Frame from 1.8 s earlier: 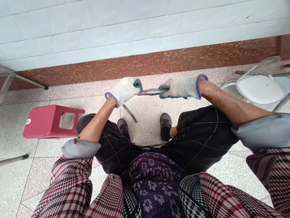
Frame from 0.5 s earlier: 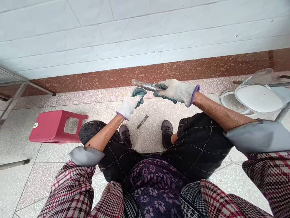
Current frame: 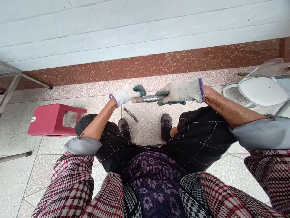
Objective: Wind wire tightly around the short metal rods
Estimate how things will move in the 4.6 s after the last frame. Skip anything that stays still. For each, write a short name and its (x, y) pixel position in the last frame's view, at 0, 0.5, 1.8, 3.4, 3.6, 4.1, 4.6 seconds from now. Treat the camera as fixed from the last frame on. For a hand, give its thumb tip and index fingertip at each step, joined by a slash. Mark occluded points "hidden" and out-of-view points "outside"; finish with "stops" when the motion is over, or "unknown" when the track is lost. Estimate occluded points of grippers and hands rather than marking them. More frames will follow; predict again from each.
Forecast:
wire-wrapped bundle of short metal rods: (151, 99) (155, 89) (156, 96) (157, 104) (155, 97) (153, 89) (151, 92)
thin dark metal rod bundle: (131, 114) (138, 112) (134, 113) (135, 116) (134, 115) (135, 112) (138, 115)
left hand: (141, 96)/(144, 94) (141, 90)/(143, 89) (141, 96)/(145, 94) (143, 102)/(143, 99) (143, 98)/(145, 95) (139, 90)/(140, 90) (137, 86)/(138, 86)

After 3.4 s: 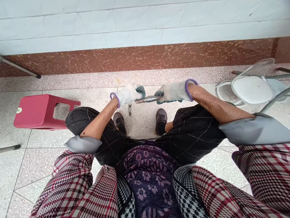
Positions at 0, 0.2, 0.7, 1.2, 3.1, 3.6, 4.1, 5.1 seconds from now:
wire-wrapped bundle of short metal rods: (153, 99) (151, 91) (149, 83) (148, 85) (147, 84) (143, 82) (134, 66) (115, 55)
thin dark metal rod bundle: (130, 110) (130, 109) (131, 106) (134, 109) (135, 112) (132, 125) (136, 117) (147, 115)
left hand: (139, 95)/(140, 92) (139, 92)/(141, 89) (136, 83)/(136, 83) (134, 79)/(135, 78) (138, 88)/(141, 78) (141, 98)/(144, 87) (138, 59)/(139, 58) (122, 64)/(120, 59)
right hand: (149, 97)/(155, 97) (154, 99)/(156, 96) (154, 89)/(154, 89) (152, 91)/(153, 90) (149, 94)/(148, 95) (150, 90)/(148, 101) (135, 86)/(132, 78) (145, 95)/(141, 96)

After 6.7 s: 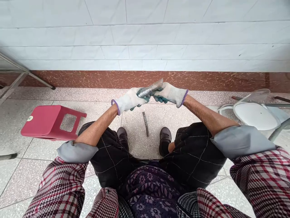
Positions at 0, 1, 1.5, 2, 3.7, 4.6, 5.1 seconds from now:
wire-wrapped bundle of short metal rods: (145, 92) (147, 103) (134, 85) (145, 101) (136, 86) (140, 91) (132, 93)
thin dark metal rod bundle: hidden (144, 126) (148, 127) (147, 124) (147, 120) (149, 120) (149, 123)
left hand: (146, 102)/(147, 99) (143, 106)/(144, 106) (139, 92)/(140, 86) (143, 104)/(146, 104) (139, 93)/(140, 91) (142, 98)/(144, 95) (131, 95)/(133, 91)

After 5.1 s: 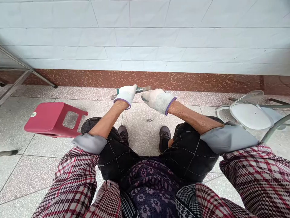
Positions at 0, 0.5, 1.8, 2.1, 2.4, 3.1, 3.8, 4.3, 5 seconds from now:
wire-wrapped bundle of short metal rods: (134, 91) (145, 95) (139, 86) (132, 83) (124, 79) (141, 101) (131, 87) (133, 100) (127, 86)
thin dark metal rod bundle: (150, 120) (155, 114) hidden (148, 119) (146, 120) (149, 125) (142, 123) (139, 114) (145, 123)
left hand: (133, 93)/(134, 90) (142, 98)/(145, 95) (144, 94)/(146, 90) (140, 89)/(141, 83) (134, 83)/(136, 78) (138, 101)/(141, 102) (131, 92)/(134, 89) (131, 106)/(133, 103) (138, 88)/(137, 86)
right hand: (146, 100)/(145, 101) (154, 90)/(151, 93) unknown

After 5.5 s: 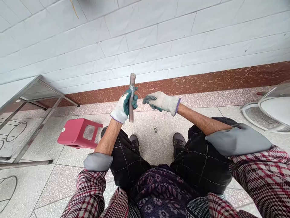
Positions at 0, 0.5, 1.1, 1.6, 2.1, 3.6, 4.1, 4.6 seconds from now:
wire-wrapped bundle of short metal rods: (131, 97) (140, 97) (140, 100) (138, 91) (140, 91) (148, 112) (138, 100) (142, 103)
thin dark metal rod bundle: (155, 130) (155, 124) (148, 132) (153, 125) (152, 128) (160, 123) (158, 124) (157, 125)
left hand: (132, 88)/(135, 89) (144, 99)/(139, 94) (144, 101)/(142, 97) (141, 98)/(141, 89) (142, 99)/(140, 88) (142, 116)/(143, 116) (133, 104)/(135, 103) (142, 109)/(144, 108)
right hand: (147, 103)/(143, 105) (140, 90)/(143, 89) (141, 90)/(144, 90) (142, 94)/(143, 98) (144, 98)/(145, 99) (155, 97)/(156, 98) unknown

